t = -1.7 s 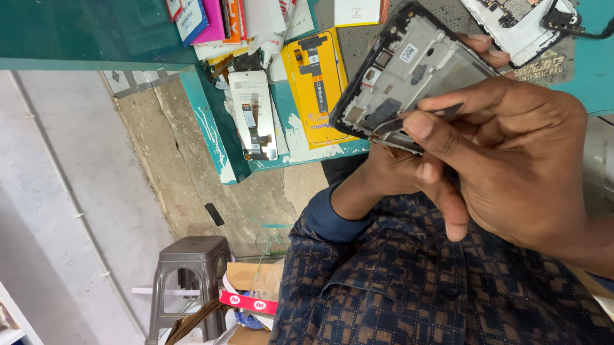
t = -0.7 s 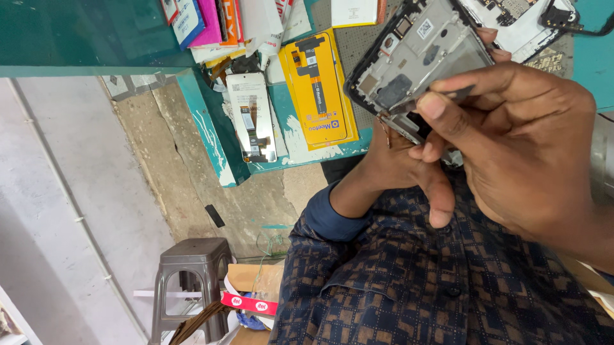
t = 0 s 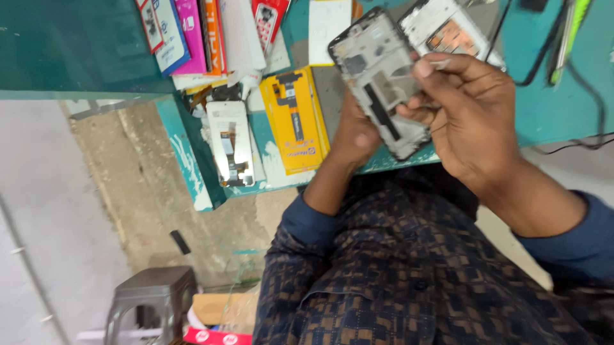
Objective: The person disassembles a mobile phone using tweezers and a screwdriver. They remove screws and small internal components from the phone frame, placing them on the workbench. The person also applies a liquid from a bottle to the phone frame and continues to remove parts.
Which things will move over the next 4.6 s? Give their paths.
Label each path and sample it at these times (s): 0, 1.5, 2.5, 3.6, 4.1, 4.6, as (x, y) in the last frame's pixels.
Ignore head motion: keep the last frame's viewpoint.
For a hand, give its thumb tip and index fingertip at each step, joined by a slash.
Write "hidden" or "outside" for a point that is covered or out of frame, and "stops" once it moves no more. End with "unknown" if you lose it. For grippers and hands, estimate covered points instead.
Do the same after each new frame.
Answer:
silver phone frame with black rim: (382, 82) (409, 148) (419, 114) (347, 144) (228, 189) (300, 187)
small scalpel blade: (436, 64) hidden hidden (393, 139) stops
tiny thin flex cable: hidden hidden (326, 149) hidden (325, 167) hidden
small round vibration motor: hidden hidden hidden hidden (313, 211) (391, 200)
left hand: (377, 126)/(385, 62) (347, 286)/(377, 121) (334, 152)/(325, 141) (361, 175)/(332, 123) (246, 223)/(223, 150) (345, 211)/(307, 141)
right hand: (432, 73)/(427, 66) (479, 200)/(480, 171) (439, 171)/(444, 147) (427, 184)/(419, 167) unknown

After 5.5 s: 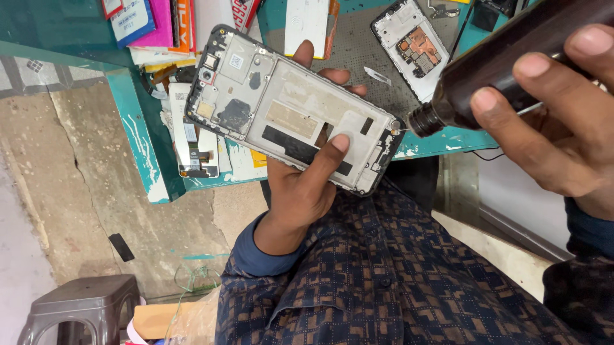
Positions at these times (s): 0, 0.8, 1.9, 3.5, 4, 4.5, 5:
silver phone frame with black rim: (295, 111) (301, 112) (308, 116) (290, 120) (254, 159) (251, 160) (278, 138)
metal tweezers: (506, 64) (506, 64) (506, 64) (506, 64) (506, 64) (506, 64) (511, 47)
dark brown bottle: (523, 62) (520, 69) (524, 75) (509, 73) hidden hidden hidden
small round vibration motor: (395, 127) (401, 131) (409, 141) hidden (325, 152) (327, 165) (355, 134)
left hand: (348, 137)/(304, 62) (354, 139)/(313, 65) (360, 147)/(323, 72) (345, 151)/(299, 76) (298, 173)/(245, 114) (294, 177)/(250, 114) (322, 150)/(284, 84)
right hand: (496, 90)/(485, 104) (483, 117)/(475, 116) (484, 109)/(486, 114) (529, 80)/(550, 60) unknown

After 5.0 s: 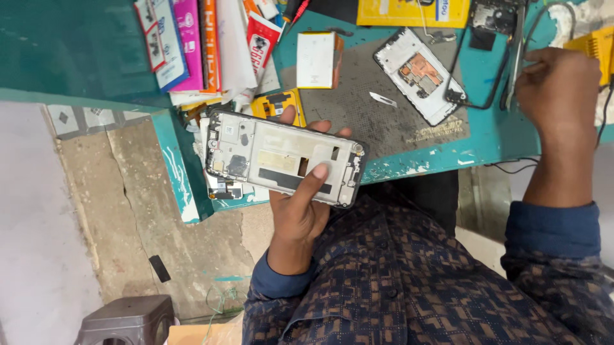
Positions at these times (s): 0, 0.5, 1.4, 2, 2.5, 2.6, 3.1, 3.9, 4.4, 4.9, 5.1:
silver phone frame with black rim: (286, 157) (289, 173) (297, 192) (296, 178) (299, 169) (298, 168) (294, 185) (288, 194) (292, 205) (290, 194) (289, 197)
metal tweezers: (516, 58) (544, 105) (481, 162) (483, 124) (476, 157) (484, 129) (487, 190) (492, 161) (484, 251) (490, 152) (490, 157)
small round vibration motor: (358, 149) (364, 143) (380, 157) (381, 149) (383, 147) (384, 148) (388, 165) (386, 173) stops
left hand: (326, 166)/(291, 109) (343, 176)/(291, 121) (358, 185)/(314, 156) (355, 177)/(315, 140) (357, 173)/(319, 131) (356, 174)/(321, 132) (356, 187)/(315, 151) (352, 194)/(311, 168) (363, 198)/(319, 175) (352, 195)/(310, 168) (352, 196)/(309, 168)
right hand: (533, 73)/(530, 56) (536, 107)/(546, 88) (440, 156)/(454, 143) (450, 134)/(471, 119) (437, 156)/(461, 143) (446, 135)/(468, 120) (438, 189)/(461, 169) (460, 165)/(480, 151) (405, 219)/(437, 211) (457, 163)/(469, 144) (458, 160)/(476, 142)

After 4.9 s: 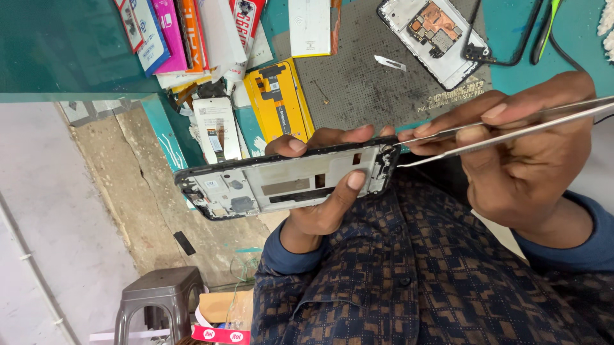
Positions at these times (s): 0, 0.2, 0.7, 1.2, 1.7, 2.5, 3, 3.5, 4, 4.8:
silver phone frame with black rim: (290, 178) (289, 182) (302, 201) (289, 181) (289, 181) (286, 192) (203, 152) (253, 154) (271, 157) (306, 140)
metal tweezers: (510, 130) (510, 137) (500, 251) (507, 118) (495, 154) (506, 208) (557, 119) (512, 82) (509, 33) (509, 25)
small round vibration motor: (390, 148) (390, 151) (393, 146) (391, 146) (386, 141) (388, 152) (290, 105) (324, 152) (349, 162) (387, 137)
left hand: (357, 174)/(308, 150) (357, 176)/(308, 151) (373, 182)/(325, 167) (359, 173)/(310, 147) (357, 171)/(308, 146) (360, 175)/(312, 158) (272, 132)/(210, 104) (298, 167)/(255, 122) (321, 175)/(283, 126) (368, 176)/(327, 103)
right hand: (472, 135)/(487, 113) (473, 132)/(495, 110) (442, 200)/(432, 178) (465, 128)/(477, 106) (437, 137)/(458, 120) (452, 173)/(470, 149) (562, 143)/(573, 112) (510, 84)/(516, 74) (517, 45)/(527, 19) (395, 163)/(385, 126)

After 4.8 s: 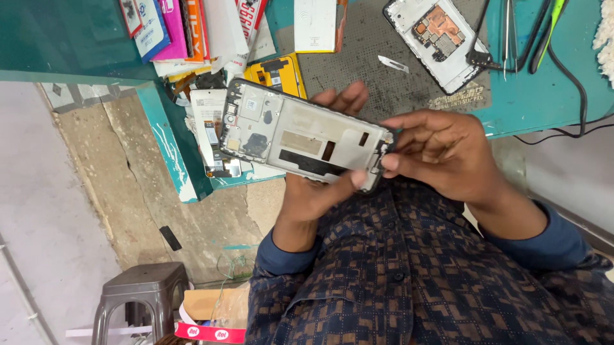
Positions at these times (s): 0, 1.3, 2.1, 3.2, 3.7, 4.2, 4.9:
silver phone frame with black rim: (307, 135) (326, 130) (286, 164) (369, 164) (380, 168) (385, 171) (300, 156)
metal tweezers: (509, 36) (509, 36) (509, 36) (542, 35) (533, 79) (512, 137) (569, 43)
left hand: (367, 173)/(331, 99) (315, 224)/(322, 110) (350, 164)/(329, 115) (366, 132)/(367, 124) (383, 146)/(388, 137) (389, 148)/(393, 143) (358, 133)/(337, 128)
right hand: (392, 162)/(385, 126) (428, 151)/(421, 111) (428, 137)/(441, 118) (547, 46)/(565, 24) (527, 77)/(561, 38) (456, 131)/(493, 114) (570, 65)/outside

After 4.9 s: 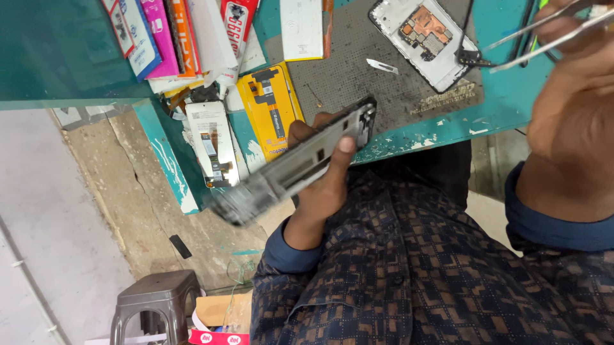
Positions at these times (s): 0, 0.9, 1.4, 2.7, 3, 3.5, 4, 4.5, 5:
silver phone frame with black rim: (296, 163) (289, 144) (291, 138) (377, 177) (374, 172) (369, 186) (320, 149) (266, 135) (272, 135)
metal tweezers: (552, 36) (520, 73) (376, 131) (452, 56) (455, 56) (444, 57) (464, 52) (494, 70) (437, 150)
small round vibration motor: hidden (371, 108) hidden hidden hidden hidden (378, 96) (386, 100) (373, 107)
left hand: (352, 137)/(331, 133) (346, 143)/(332, 117) (355, 138)/(352, 123) (371, 139)/(350, 157) (368, 139)/(355, 157) (367, 147)/(356, 148) (334, 129)/(314, 133) (315, 131)/(291, 105) (321, 132)/(298, 107)
right hand: (554, 59)/(604, 13) (435, 115)/(458, 75) (390, 121)/(380, 102) (416, 78)/(384, 83) (399, 99)/(384, 96) (392, 102)/(383, 95) (393, 92)/(389, 87) (400, 97)/(418, 94) (375, 118)/(392, 121)

